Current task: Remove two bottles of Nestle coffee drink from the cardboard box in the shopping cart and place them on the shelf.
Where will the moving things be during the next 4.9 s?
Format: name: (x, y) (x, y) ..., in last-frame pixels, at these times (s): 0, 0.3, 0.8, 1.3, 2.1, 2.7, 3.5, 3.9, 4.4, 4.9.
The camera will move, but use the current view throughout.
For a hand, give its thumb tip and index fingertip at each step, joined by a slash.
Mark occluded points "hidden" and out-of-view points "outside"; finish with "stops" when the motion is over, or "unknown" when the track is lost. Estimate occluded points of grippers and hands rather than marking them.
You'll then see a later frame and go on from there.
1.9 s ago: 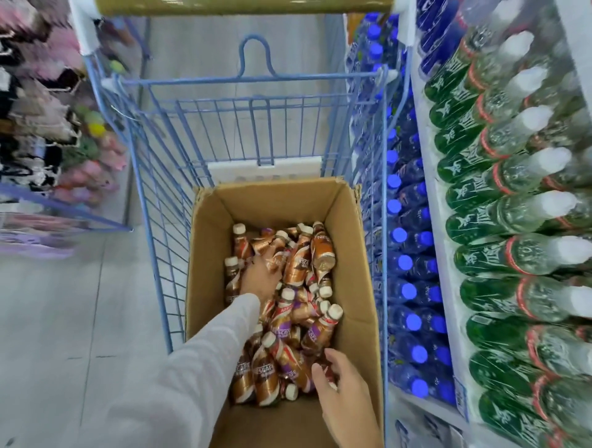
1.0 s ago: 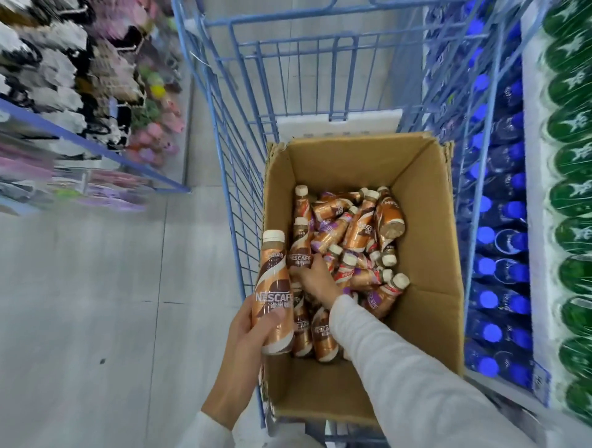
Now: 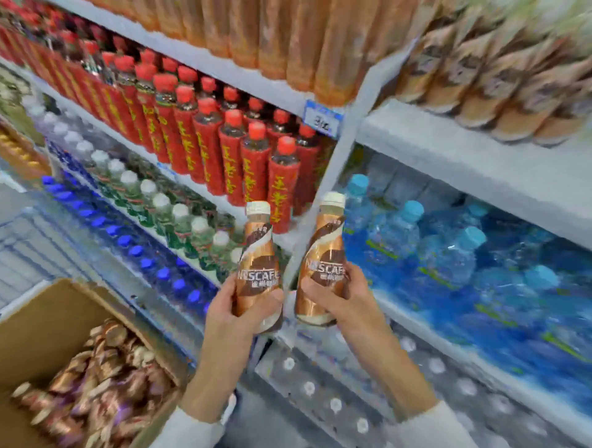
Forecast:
brown Nescafe coffee bottle: (258, 268) (485, 243) outside (574, 112) (459, 65) (429, 52) (428, 47) (426, 44) (425, 46) (426, 52)
brown Nescafe coffee bottle: (323, 260) (569, 259) outside outside outside outside outside outside outside outside
left hand: (291, 299)/(278, 274) (482, 287)/(453, 252) outside/(588, 142) (555, 166)/(541, 117) (453, 110)/(431, 85) (423, 96)/(394, 68) (416, 103)/(393, 67) (415, 102)/(391, 68) (413, 106)/(390, 79) (412, 121)/(387, 98)
right hand: (311, 286)/(326, 265) (513, 285)/(509, 253) outside (553, 165)/outside (540, 141)/(584, 130) (539, 137)/(579, 127) (539, 134)/(580, 123) (538, 134)/(581, 121) (537, 135)/(578, 123) (544, 166)/(573, 151)

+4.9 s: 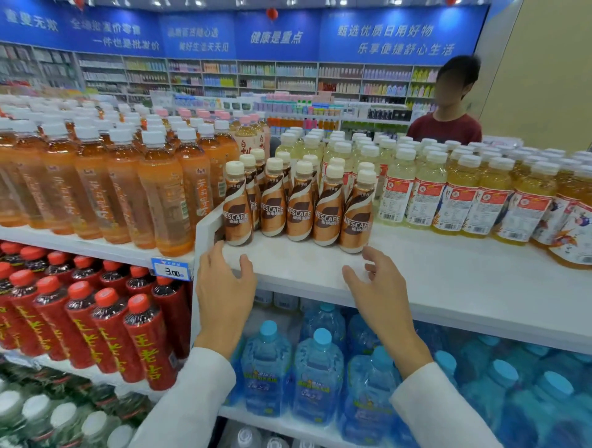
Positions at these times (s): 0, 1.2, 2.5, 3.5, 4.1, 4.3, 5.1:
brown Nescafe coffee bottle: hidden hidden outside outside outside outside (306, 345)
brown Nescafe coffee bottle: hidden hidden hidden outside outside outside (354, 338)
left hand: (244, 255)/(221, 240) outside outside outside outside outside (320, 372)/(297, 328)
right hand: (347, 264)/(364, 246) outside outside outside outside outside (325, 389)/(350, 336)

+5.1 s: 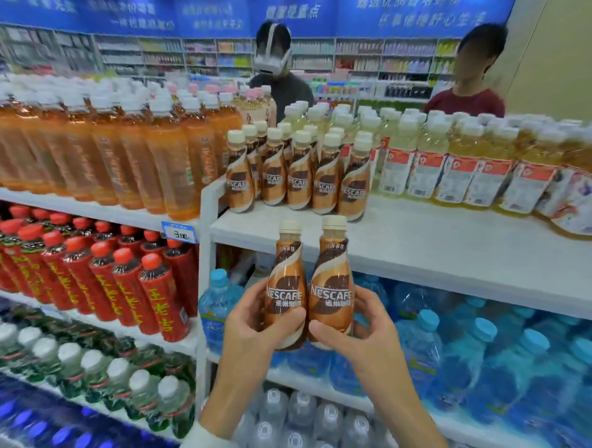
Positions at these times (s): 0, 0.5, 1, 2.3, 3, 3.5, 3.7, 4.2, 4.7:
brown Nescafe coffee bottle: (287, 285) (265, 186) (263, 183) (257, 174) stops
brown Nescafe coffee bottle: (331, 282) (294, 181) (288, 184) stops
left hand: (303, 313)/(286, 280) (283, 213)/(262, 184) (276, 217)/(253, 194) (271, 205)/(253, 192) (249, 244)/(239, 228) outside outside outside outside
right hand: (308, 329)/(334, 287) (280, 219)/(305, 193) (281, 221)/(303, 197) (280, 207)/(303, 191) (278, 249)/(288, 228) (174, 406)/(177, 387) outside outside outside

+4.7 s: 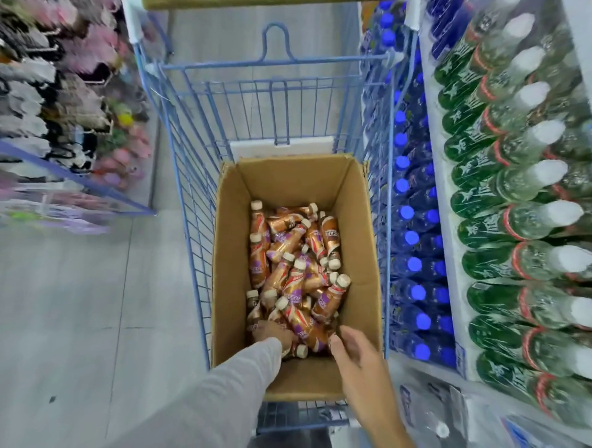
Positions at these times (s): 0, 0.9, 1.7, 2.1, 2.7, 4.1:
brown Nescafe coffee bottle: (273, 322) (232, 318) (262, 292) outside hidden hidden
brown Nescafe coffee bottle: (254, 312) (270, 335) (324, 298) outside hidden hidden
left hand: (292, 332)/(262, 326) (250, 331)/(222, 318) (282, 319)/(264, 283) outside unknown
right hand: (332, 336)/(337, 326) (258, 330)/(262, 329) (314, 324)/(331, 302) outside unknown

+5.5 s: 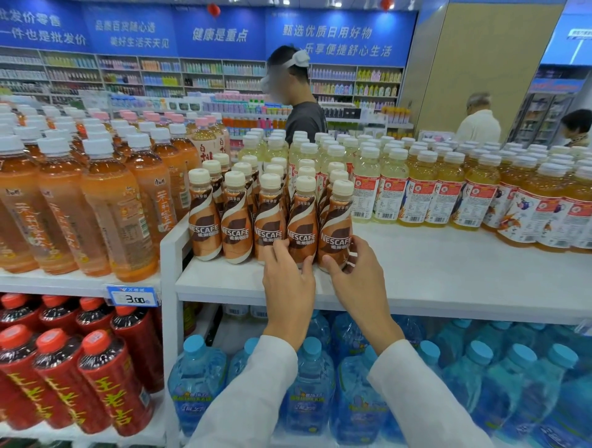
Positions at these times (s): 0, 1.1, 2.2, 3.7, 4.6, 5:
left hand: (311, 256)/(292, 243) outside outside unknown
right hand: (324, 254)/(344, 236) outside outside outside outside outside

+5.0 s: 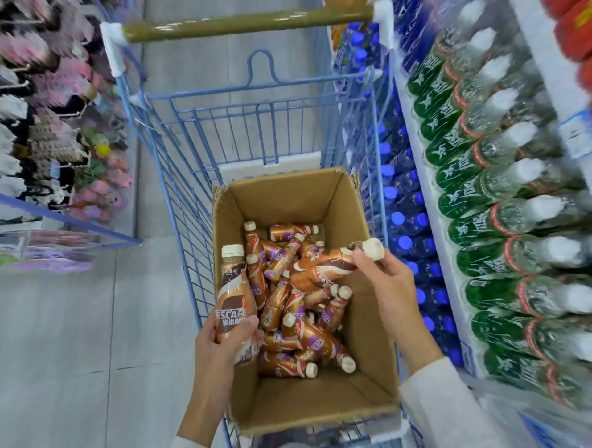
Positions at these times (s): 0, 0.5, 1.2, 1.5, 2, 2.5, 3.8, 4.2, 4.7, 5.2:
brown Nescafe coffee bottle: (236, 305) (502, 406) hidden hidden hidden hidden hidden hidden hidden hidden
brown Nescafe coffee bottle: (331, 266) outside hidden hidden hidden hidden hidden hidden hidden hidden
left hand: (257, 321)/(240, 301) (490, 426)/(448, 362) unknown
right hand: (360, 251)/(354, 249) outside unknown

